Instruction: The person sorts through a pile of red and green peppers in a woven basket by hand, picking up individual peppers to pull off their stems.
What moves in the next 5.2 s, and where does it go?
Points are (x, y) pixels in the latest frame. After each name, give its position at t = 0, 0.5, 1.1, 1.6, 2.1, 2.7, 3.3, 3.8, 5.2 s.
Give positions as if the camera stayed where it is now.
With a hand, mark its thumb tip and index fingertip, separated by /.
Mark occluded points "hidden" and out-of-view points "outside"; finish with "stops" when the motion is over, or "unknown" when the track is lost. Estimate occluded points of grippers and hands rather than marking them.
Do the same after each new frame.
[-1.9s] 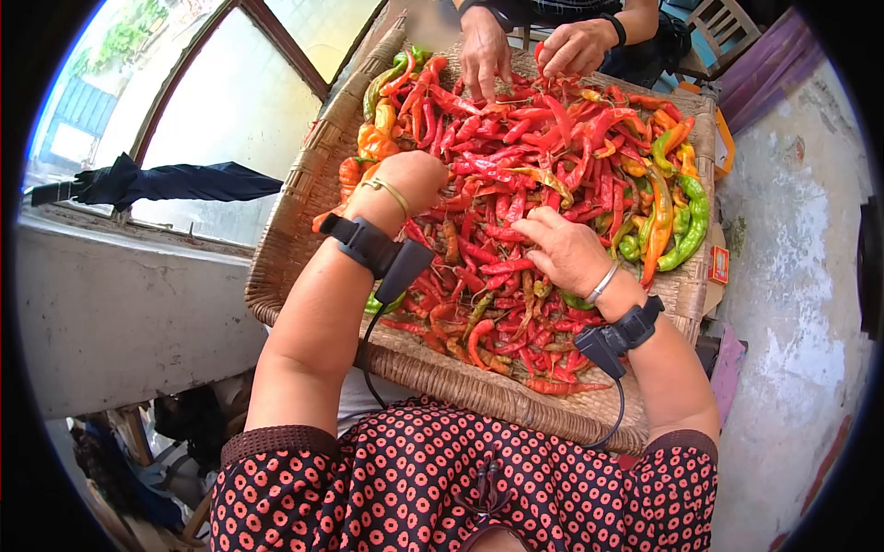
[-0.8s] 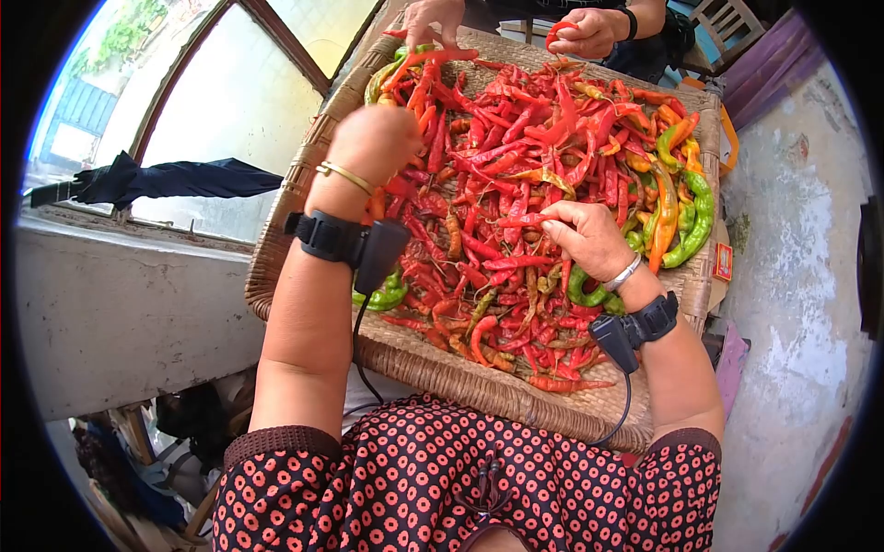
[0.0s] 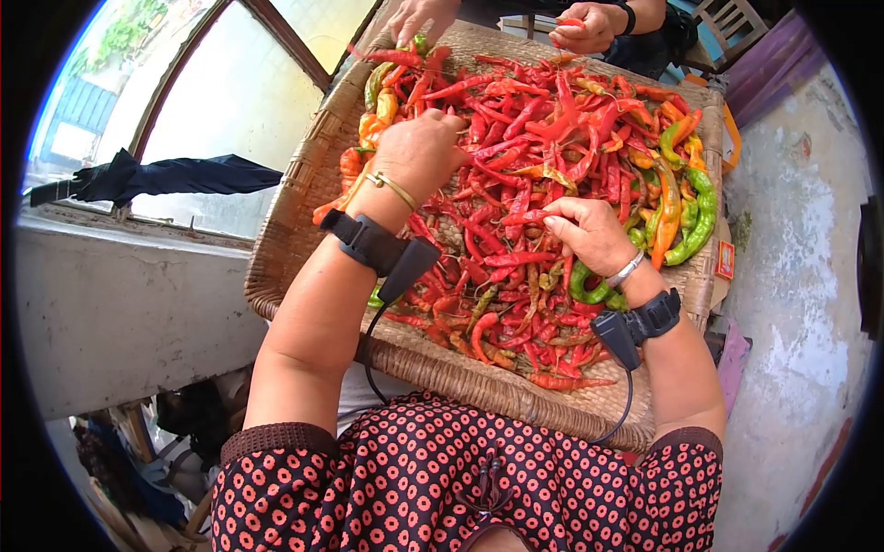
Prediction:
small red chili pepper: (525, 218) (479, 167) hidden hidden hidden hidden hidden hidden hidden
slender red chili pepper: (519, 258) (519, 258) (513, 260) (521, 219) (526, 205) (529, 189) (452, 165) (445, 158) hidden
left hand: (467, 150)/(450, 138) (469, 182)/(461, 172) (482, 224)/(467, 209) (449, 137)/(438, 124) (467, 218)/(467, 206) (536, 220)/(520, 225) (442, 183)/(434, 166) (477, 239)/(470, 225) (469, 226)/(480, 227)
right hand: (548, 223)/(546, 222) (544, 230)/(542, 228) (539, 263)/(544, 251) (541, 244)/(544, 239) (542, 233)/(547, 239) (536, 228)/(536, 238) (541, 230)/(532, 223) (522, 325)/(512, 313) (527, 273)/(511, 253)

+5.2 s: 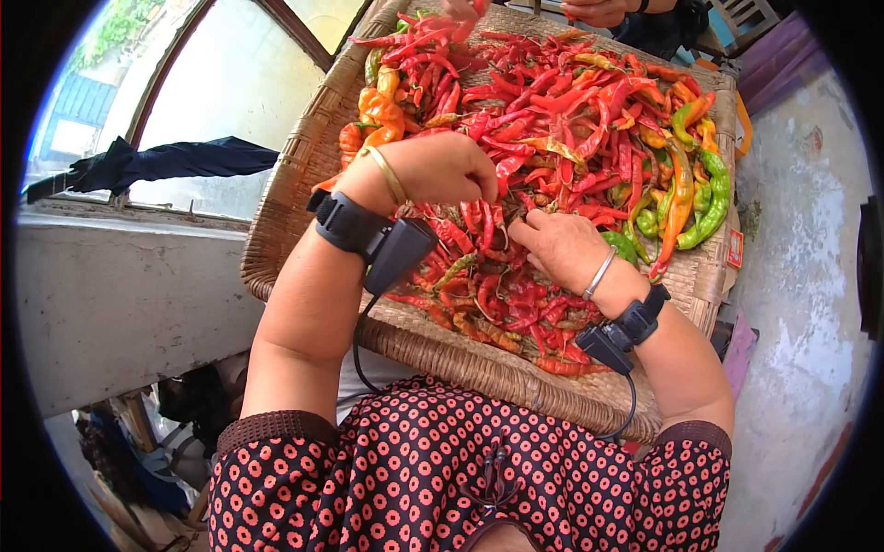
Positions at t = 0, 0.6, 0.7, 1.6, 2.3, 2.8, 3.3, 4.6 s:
small orange-red chili pepper: hidden (517, 196) (534, 183) (535, 213) (541, 191) (549, 222) (526, 163) (467, 113)
left hand: (474, 201)/(485, 204) (495, 205)/(515, 203) (485, 217)/(506, 210) (483, 224)/(499, 214) (484, 233)/(490, 220) (469, 135)/(459, 121) (521, 194)/(518, 195) (443, 155)/(433, 145)
right hand: (534, 253)/(517, 231) (537, 233)/(535, 219) (541, 220)/(541, 206) (555, 221)/(543, 208) (548, 204)/(545, 205) (550, 201)/(547, 212) (552, 199)/(534, 187) (540, 231)/(538, 228)

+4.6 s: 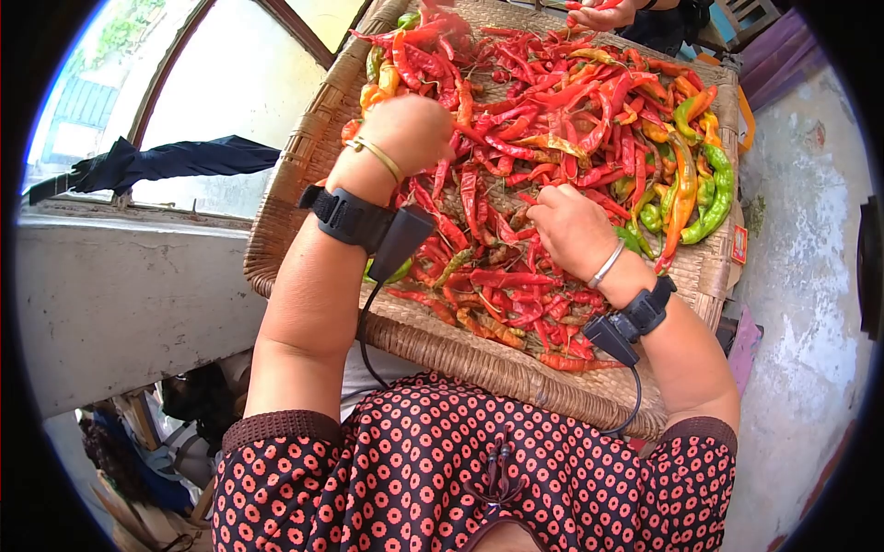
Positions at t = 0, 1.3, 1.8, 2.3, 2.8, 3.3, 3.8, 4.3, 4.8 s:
bright red chili pepper: hidden hidden hidden hidden (562, 233) (604, 214) (538, 232) hidden hidden
long dark red chili pepper: hidden hidden (495, 262) (521, 215) (524, 240) (524, 240) (524, 240) (524, 240) (516, 233)
left hand: (445, 150)/(436, 140) (461, 243)/(461, 227) (469, 213)/(464, 207) (472, 111)/(467, 104) (494, 127)/(508, 95) (551, 215)/(549, 216) (521, 149)/(515, 124) (480, 123)/(473, 105) (488, 251)/(480, 231)
right hand: (543, 225)/(541, 222) (514, 288)/(519, 271) (525, 250)/(532, 240) (538, 212)/(542, 207) (549, 195)/(545, 191) (605, 174)/(588, 173) (547, 212)/(531, 202) (544, 213)/(531, 185) (549, 223)/(548, 213)

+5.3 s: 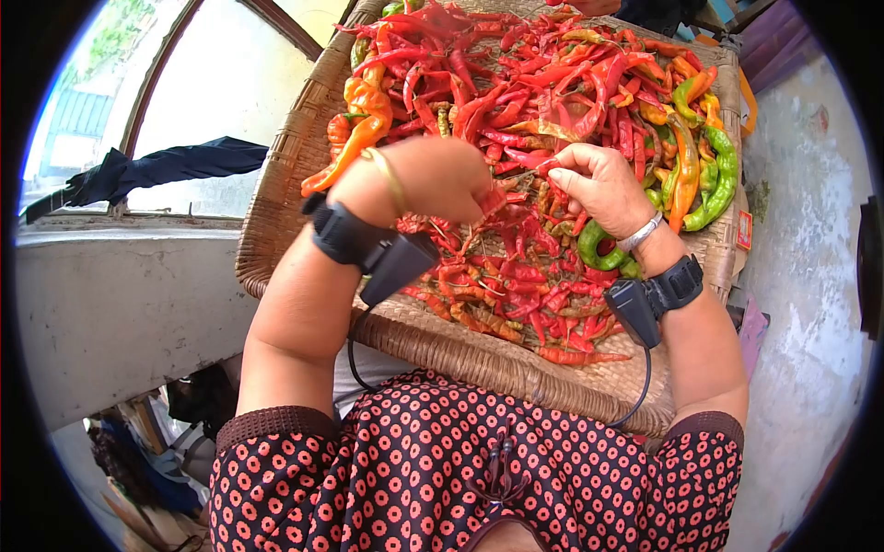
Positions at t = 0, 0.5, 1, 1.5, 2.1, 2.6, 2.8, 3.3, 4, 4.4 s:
left hand: (473, 215)/(464, 202) (521, 206)/(516, 197) (512, 292)/(515, 262) (521, 282)/(528, 269) (491, 207)/(492, 204) (491, 211)/(486, 202) (492, 155)/(491, 133) (535, 254)/(528, 243) (427, 85)/(427, 72) (511, 157)/(513, 123)
right hand: (552, 174)/(552, 178) (541, 207)/(527, 186) (568, 166)/(564, 158) (571, 170)/(560, 163) (542, 270)/(536, 255) (544, 286)/(550, 264) (546, 277)/(548, 262) (564, 213)/(559, 213) (589, 160)/(606, 132) (530, 180)/(541, 133)

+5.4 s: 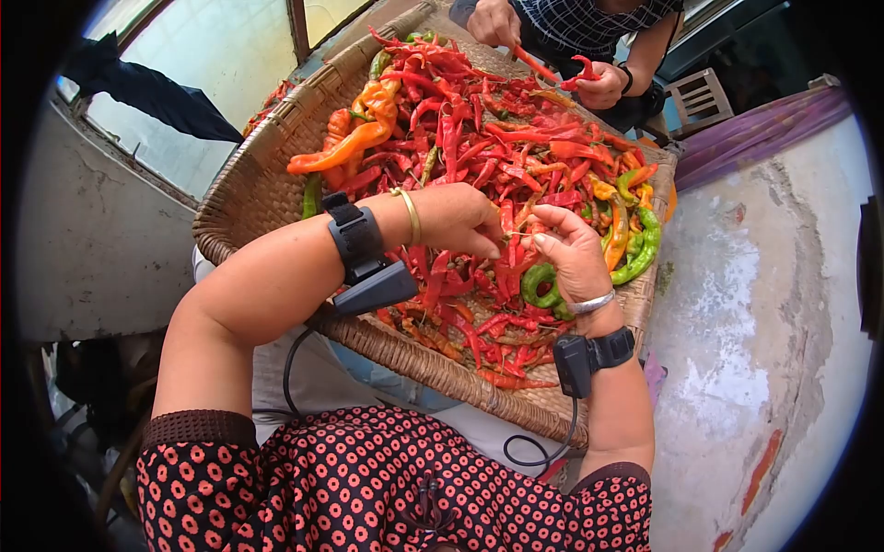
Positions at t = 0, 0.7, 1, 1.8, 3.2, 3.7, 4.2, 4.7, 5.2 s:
orange-red chili pepper: hidden (523, 238) (493, 203) hidden hidden hidden hidden hidden hidden
tapered red chili pepper: hidden hidden hidden hidden (501, 250) (518, 230) (513, 214) hidden hidden
long red chili pepper: hidden hidden hidden hidden hidden hidden (547, 221) (546, 217) (469, 91)
left hand: (491, 261)/(491, 247) (507, 264)/(495, 272) (495, 201)/(482, 216) (499, 254)/(496, 245) (503, 242)/(526, 229) (526, 255)/(535, 238) (506, 185)/(508, 195) (523, 251)/(519, 245) (478, 129)/(467, 119)
right hand: (537, 236)/(534, 209) (541, 225)/(531, 213) (524, 237)/(522, 220) (512, 250)/(509, 241) (520, 254)/(520, 242) (525, 246)/(531, 237) (529, 237)/(532, 240) (526, 225)/(516, 234) (485, 272)/(478, 250)

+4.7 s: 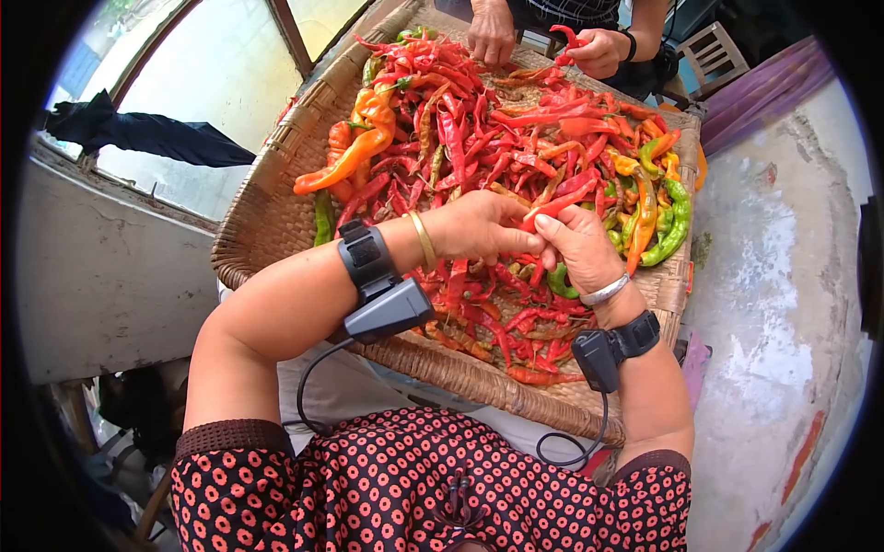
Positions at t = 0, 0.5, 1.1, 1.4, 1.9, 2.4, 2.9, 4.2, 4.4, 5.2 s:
long red chili pepper: (559, 204) (457, 83) hidden hidden hidden hidden hidden hidden hidden hidden
thin red chili pepper: hidden hidden (508, 216) (467, 109) (457, 105) (457, 105) hidden hidden hidden hidden
plump red chili pepper: hidden hidden hidden hidden hidden (511, 238) (527, 199) hidden hidden hidden
left hand: (538, 244)/(536, 236) (473, 121)/(463, 111) (494, 221)/(500, 214) (459, 126)/(462, 113) (494, 233)/(517, 211) (489, 236)/(508, 213) (540, 219)/(531, 228) (463, 255)/(483, 237) (449, 282)/(484, 265) (460, 178)/(465, 164)
right hand: (538, 215)/(530, 225) (504, 269)/(495, 246) (510, 265)/(498, 241) (530, 246)/(524, 227) (525, 249)/(522, 229) (525, 249)/(526, 241) (533, 226)/(530, 219) (511, 280)/(500, 262) (512, 295)/(497, 279) (525, 272)/(518, 264)

